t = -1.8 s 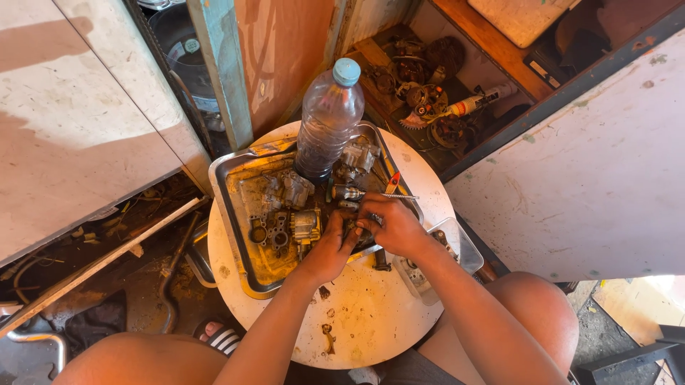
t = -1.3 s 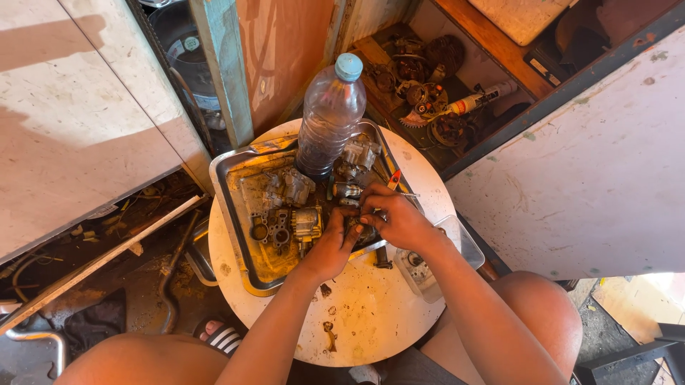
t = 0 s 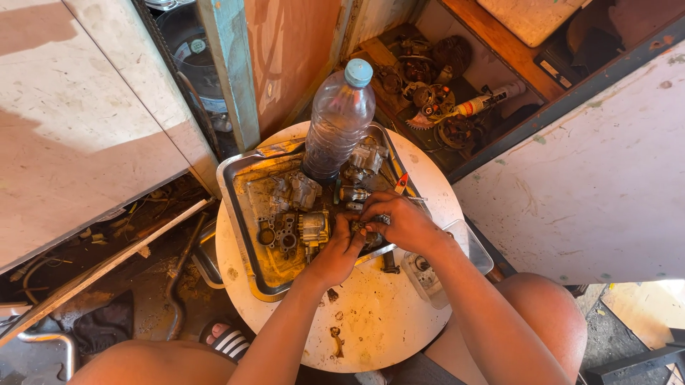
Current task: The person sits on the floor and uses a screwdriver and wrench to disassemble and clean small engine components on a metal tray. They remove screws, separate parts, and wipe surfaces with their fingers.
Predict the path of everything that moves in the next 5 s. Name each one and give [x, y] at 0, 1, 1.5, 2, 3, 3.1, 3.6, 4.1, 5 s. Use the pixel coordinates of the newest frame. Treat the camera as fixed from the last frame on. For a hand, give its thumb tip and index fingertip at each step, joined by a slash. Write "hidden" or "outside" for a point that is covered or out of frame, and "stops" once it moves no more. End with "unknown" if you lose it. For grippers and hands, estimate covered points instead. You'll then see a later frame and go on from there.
screwdriver with a grey and yellow handle: [369, 196] [369, 196] [369, 196] [369, 196] [382, 164] [404, 141] [398, 153] [393, 158] [392, 165]
grimy metal carburetor body: [362, 230] [364, 229] [364, 230] [375, 225] [363, 225] stops
left hand: [362, 225]/[351, 213] [364, 228]/[366, 218] [361, 235]/[353, 220] [370, 224]/[371, 218] [362, 228]/[366, 222] stops
right hand: [364, 228]/[364, 227] [366, 227]/[364, 224] [399, 241]/[370, 227] unknown

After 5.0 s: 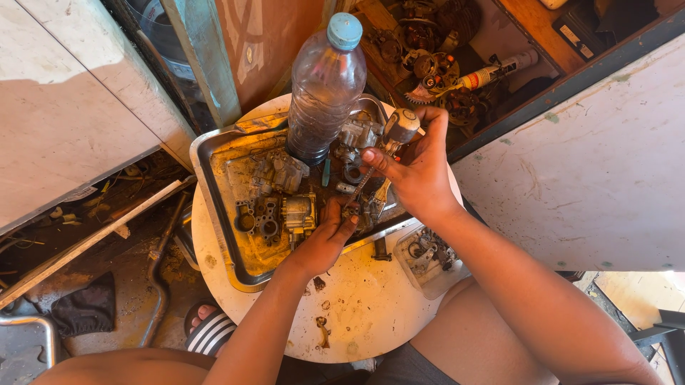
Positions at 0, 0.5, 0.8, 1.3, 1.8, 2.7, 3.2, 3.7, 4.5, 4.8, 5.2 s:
screwdriver with a grey and yellow handle: [385, 150] [386, 149] [381, 153] [380, 161] [377, 158] [376, 159] [384, 160] [379, 158] [384, 162] [377, 161] [384, 164]
right hand: [371, 150]/[402, 122] [393, 143]/[416, 113] [393, 143]/[398, 121] [397, 139]/[390, 124] [391, 145]/[381, 128] [387, 148]/[378, 130] [391, 149]/[397, 129] [389, 144]/[378, 133] [396, 149]/[402, 145] [396, 142]/[389, 137] [387, 157]/[389, 128]

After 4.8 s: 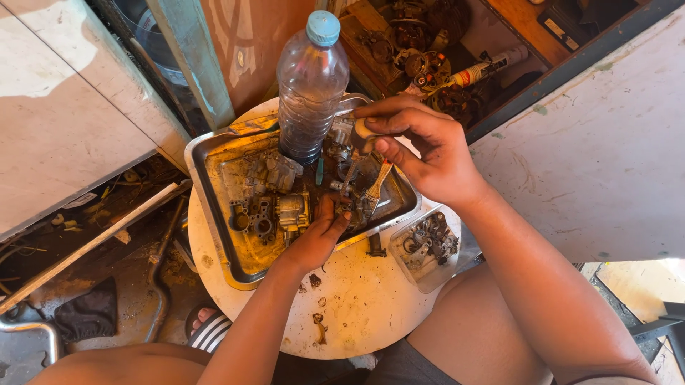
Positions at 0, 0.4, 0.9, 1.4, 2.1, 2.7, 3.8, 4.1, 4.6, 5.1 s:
left hand: [338, 213]/[343, 205] [339, 211]/[343, 205] [341, 211]/[339, 199] [338, 211]/[343, 204] [339, 211]/[341, 201] [338, 211]/[341, 201] [338, 212]/[343, 206] [338, 213]/[343, 206] [346, 213]/[332, 197] [348, 212]/[330, 196]
right hand: [376, 132]/[369, 128] [369, 147]/[369, 119] [375, 136]/[369, 130] [370, 140]/[376, 117] [373, 142]/[378, 122] [372, 142]/[361, 116] [370, 152]/[377, 134] [372, 148]/[382, 140] [374, 141]/[376, 139] [374, 140]/[364, 137]

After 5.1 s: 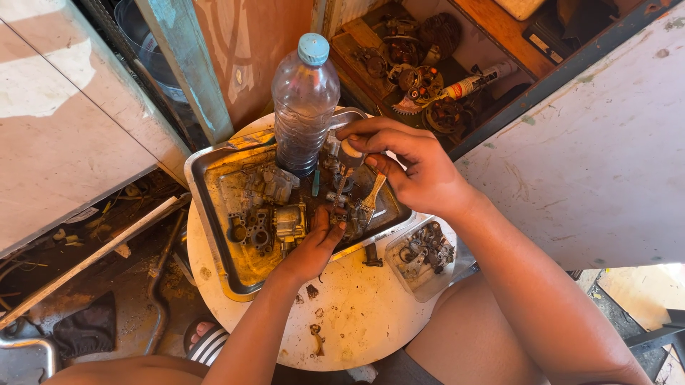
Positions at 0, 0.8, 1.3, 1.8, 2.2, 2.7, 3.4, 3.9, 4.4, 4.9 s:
screwdriver with a grey and yellow handle: [349, 165] [352, 172] [413, 145] [412, 198] [377, 170] [381, 164] [344, 203] stops
grimy metal carburetor body: [342, 220] [343, 222] [345, 224] [341, 223] [345, 224] [309, 187] [193, 183] [148, 196] [196, 205] [292, 229]
left hand: [342, 223]/[325, 207] [342, 222]/[322, 206] [353, 245]/[344, 213] [347, 231]/[343, 211] [358, 246]/[346, 213] [318, 201]/[292, 173] [147, 151]/[200, 142] [124, 164]/[167, 159] [200, 182]/[198, 164] [322, 250]/[288, 223]
right hand: [362, 153]/[352, 150] [357, 169]/[357, 150] [393, 152]/[388, 130] [355, 228]/[347, 215] [379, 197]/[365, 172] [377, 174]/[373, 142] [316, 212]/[313, 194] [306, 188]/[314, 184] [312, 193]/[317, 189] [358, 186]/[355, 174]

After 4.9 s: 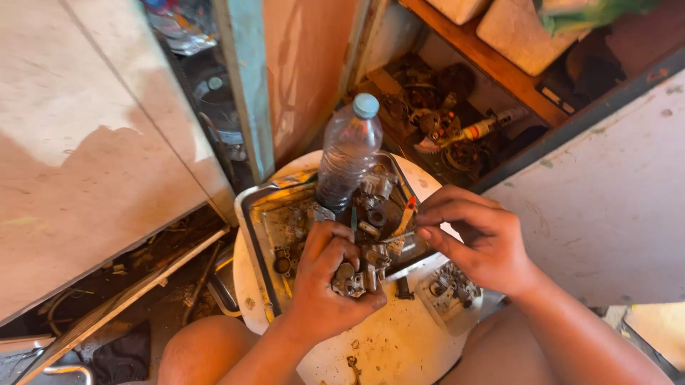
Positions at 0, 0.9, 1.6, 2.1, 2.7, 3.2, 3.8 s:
grimy metal carburetor body: [356, 269] [368, 275] [369, 274] [370, 278] [377, 281] [383, 283] [385, 284]
left hand: [381, 288]/[355, 264] [394, 284]/[368, 277] [389, 282]/[367, 274] [389, 293]/[368, 275] [394, 300]/[378, 278] [399, 307]/[392, 269] [402, 308]/[391, 275]
right hand: [421, 237]/[418, 226] [388, 308]/[377, 297] [393, 288]/[376, 288] [392, 283]/[377, 283] [388, 287]/[374, 284] [385, 296]/[374, 274] [393, 298]/[377, 278]

